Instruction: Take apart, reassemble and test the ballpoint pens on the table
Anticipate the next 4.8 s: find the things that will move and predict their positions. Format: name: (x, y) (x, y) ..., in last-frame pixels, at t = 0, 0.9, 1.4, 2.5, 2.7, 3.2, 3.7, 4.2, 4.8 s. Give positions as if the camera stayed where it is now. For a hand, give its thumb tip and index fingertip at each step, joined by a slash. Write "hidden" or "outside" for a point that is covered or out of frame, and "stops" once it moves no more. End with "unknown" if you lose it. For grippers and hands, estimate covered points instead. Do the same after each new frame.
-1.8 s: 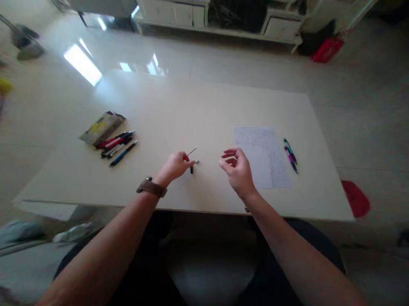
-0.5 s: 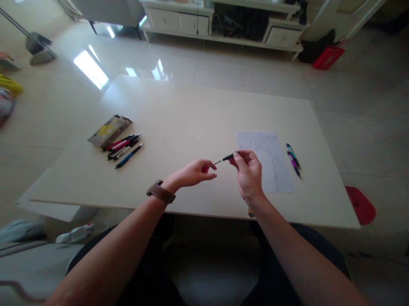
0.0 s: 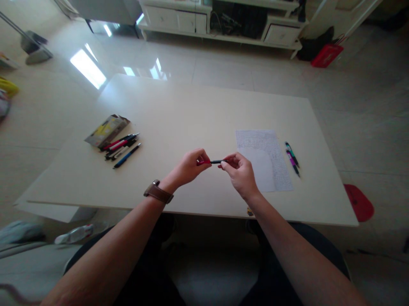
pink ballpoint pen: (203, 162) (204, 163) (205, 162) (205, 161) (205, 161) (205, 159) (193, 150) (202, 153) (215, 158)
black grip section of pink pen: (217, 162) (217, 165) (216, 164) (216, 163) (216, 163) (217, 160) (202, 145) (210, 151) (226, 156)
metal tip of pink pen: hidden hidden hidden hidden hidden hidden (201, 163) (216, 159) (234, 156)
left hand: (211, 165)/(207, 164) (214, 166)/(213, 165) (215, 167)/(214, 164) (214, 165)/(212, 164) (214, 165)/(212, 164) (212, 162)/(212, 160) (196, 150)/(196, 152) (206, 154)/(205, 156) (219, 159)/(220, 161)
right hand: (221, 162)/(224, 161) (216, 167)/(219, 167) (219, 162)/(220, 173) (218, 164)/(221, 168) (218, 162)/(221, 171) (223, 166)/(226, 162) (204, 168)/(198, 162) (217, 161)/(212, 160) (233, 155)/(236, 155)

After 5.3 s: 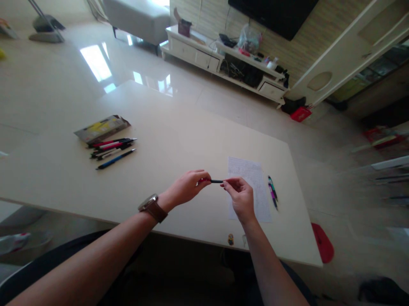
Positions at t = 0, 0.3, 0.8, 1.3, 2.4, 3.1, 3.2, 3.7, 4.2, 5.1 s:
pink ballpoint pen: (208, 181) (207, 185) (207, 186) (209, 186) (208, 187) (223, 206) (221, 207) (212, 209) (211, 209) (254, 198)
black grip section of pink pen: (217, 181) (216, 184) (219, 186) (218, 186) (211, 185) (217, 199) (216, 203) (212, 205) (212, 205) (246, 194)
scribbled sheet of paper: (249, 189) (249, 189) (249, 189) (249, 189) (249, 189) (249, 189) (249, 189) (249, 189) (249, 189) (211, 201)
left hand: (210, 182)/(210, 184) (211, 184)/(211, 186) (212, 187)/(212, 187) (212, 187)/(212, 187) (208, 186)/(210, 187) (194, 218)/(202, 187) (194, 220)/(203, 189) (195, 222)/(204, 189) (195, 222)/(204, 189) (199, 201)/(202, 189)
right hand: (224, 182)/(226, 181) (221, 184)/(221, 189) (227, 181)/(227, 196) (226, 182)/(227, 196) (210, 196)/(208, 183) (211, 197)/(211, 199) (209, 202)/(211, 204) (207, 204)/(209, 205) (207, 204)/(211, 208) unknown

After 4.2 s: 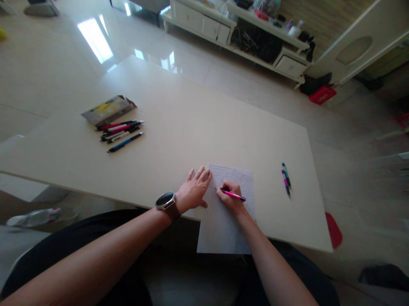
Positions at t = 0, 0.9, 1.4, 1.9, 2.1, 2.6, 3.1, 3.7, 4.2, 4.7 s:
pink ballpoint pen: (233, 195) (274, 185) (286, 182) (298, 184) stops
black grip section of pink pen: (223, 190) (259, 180) (275, 176) (277, 176) (277, 176) hidden hidden hidden hidden hidden
scribbled sheet of paper: (228, 209) (222, 186) (235, 188) (245, 193) (247, 193) (247, 193) (246, 192) (262, 185) (264, 183) (264, 183)
blue ballpoint pen: (125, 143) (125, 143) (125, 143) (125, 143) (125, 143) (125, 143) (153, 148) (199, 168) (217, 163) (209, 165)
left hand: (205, 205)/(215, 174) (210, 186)/(212, 175) (217, 190)/(227, 180) (221, 190)/(230, 181) (213, 191)/(220, 185) (159, 153)/(150, 145) (155, 157)/(156, 154) (200, 169)/(199, 169) (209, 165)/(210, 165) (202, 163)/(198, 172)

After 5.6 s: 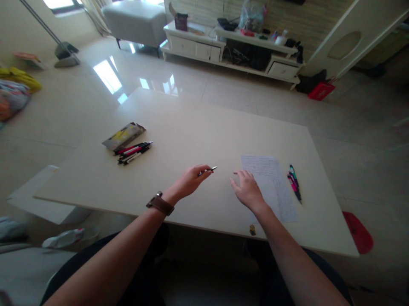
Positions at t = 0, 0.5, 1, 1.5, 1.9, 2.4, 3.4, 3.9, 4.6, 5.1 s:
blue ballpoint pen: (204, 172) (211, 180) (211, 181) (210, 179) (210, 180) (208, 179) (183, 177) stops
black grip section of blue pen: hidden (218, 181) (218, 181) (219, 180) (218, 181) (223, 174) (225, 173) (233, 172) (218, 178) (216, 181)
thin ink refill: hidden hidden hidden hidden hidden hidden (214, 180) (204, 175) (206, 173) (206, 173)
metal tip of blue pen: (215, 167) hidden hidden hidden hidden (232, 170) (234, 169) (241, 169) hidden hidden
left hand: (212, 172)/(214, 174) (212, 183)/(217, 177) (212, 182)/(217, 176) (212, 181)/(217, 176) (212, 181)/(217, 176) (215, 182)/(218, 173) (214, 183)/(215, 184) (198, 181)/(200, 180) (211, 184)/(210, 182) (214, 184)/(210, 187)
right hand: (231, 180)/(232, 175) (222, 181)/(225, 182) (223, 178)/(223, 184) (220, 181)/(222, 180) (220, 178)/(221, 181) (224, 172)/(225, 172) (226, 171)/(226, 172) (233, 169)/(235, 171) (220, 175)/(222, 177) (220, 176)/(221, 188)

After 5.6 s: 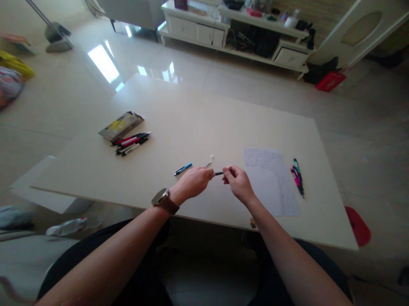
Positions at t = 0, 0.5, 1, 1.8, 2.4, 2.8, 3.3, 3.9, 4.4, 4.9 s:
thin ink refill: (207, 166) (207, 166) hidden hidden (206, 166) (205, 169) (221, 171) (209, 169) (206, 172) hidden
small pen spring: hidden hidden hidden hidden hidden hidden (226, 166) (241, 162) (231, 165) (221, 172)
left hand: (213, 175)/(210, 181) (210, 174)/(210, 182) (215, 172)/(212, 176) (210, 181)/(216, 178) (203, 174)/(206, 174) (197, 173)/(199, 176) (214, 179)/(214, 180) (203, 176)/(203, 179) (205, 175)/(203, 175) (220, 177)/(221, 175)
right hand: (222, 170)/(222, 175) (220, 173)/(219, 173) (221, 172)/(220, 172) (219, 180)/(216, 168) (217, 181)/(215, 173) (220, 181)/(218, 176) (224, 170)/(224, 171) (240, 161)/(240, 163) (233, 165)/(232, 166) (219, 175)/(218, 177)

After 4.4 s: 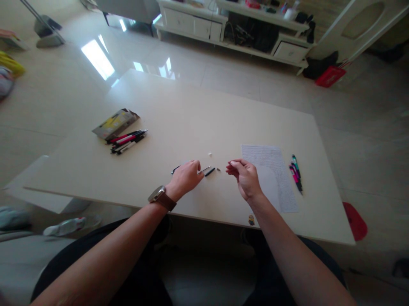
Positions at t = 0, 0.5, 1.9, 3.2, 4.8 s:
blue ballpoint pen: (177, 168) (177, 168) (177, 168) (177, 168) (192, 164)
small pen spring: (229, 162) (219, 169) (218, 170) (219, 171) (220, 161)
left hand: (203, 173)/(201, 172) (218, 175)/(219, 172) (216, 175)/(216, 174) (216, 176)/(218, 173) (188, 168)/(192, 170)
right hand: (231, 162)/(231, 163) (217, 172)/(216, 175) (218, 174)/(217, 174) (218, 172)/(217, 176) (196, 217)/(196, 216)

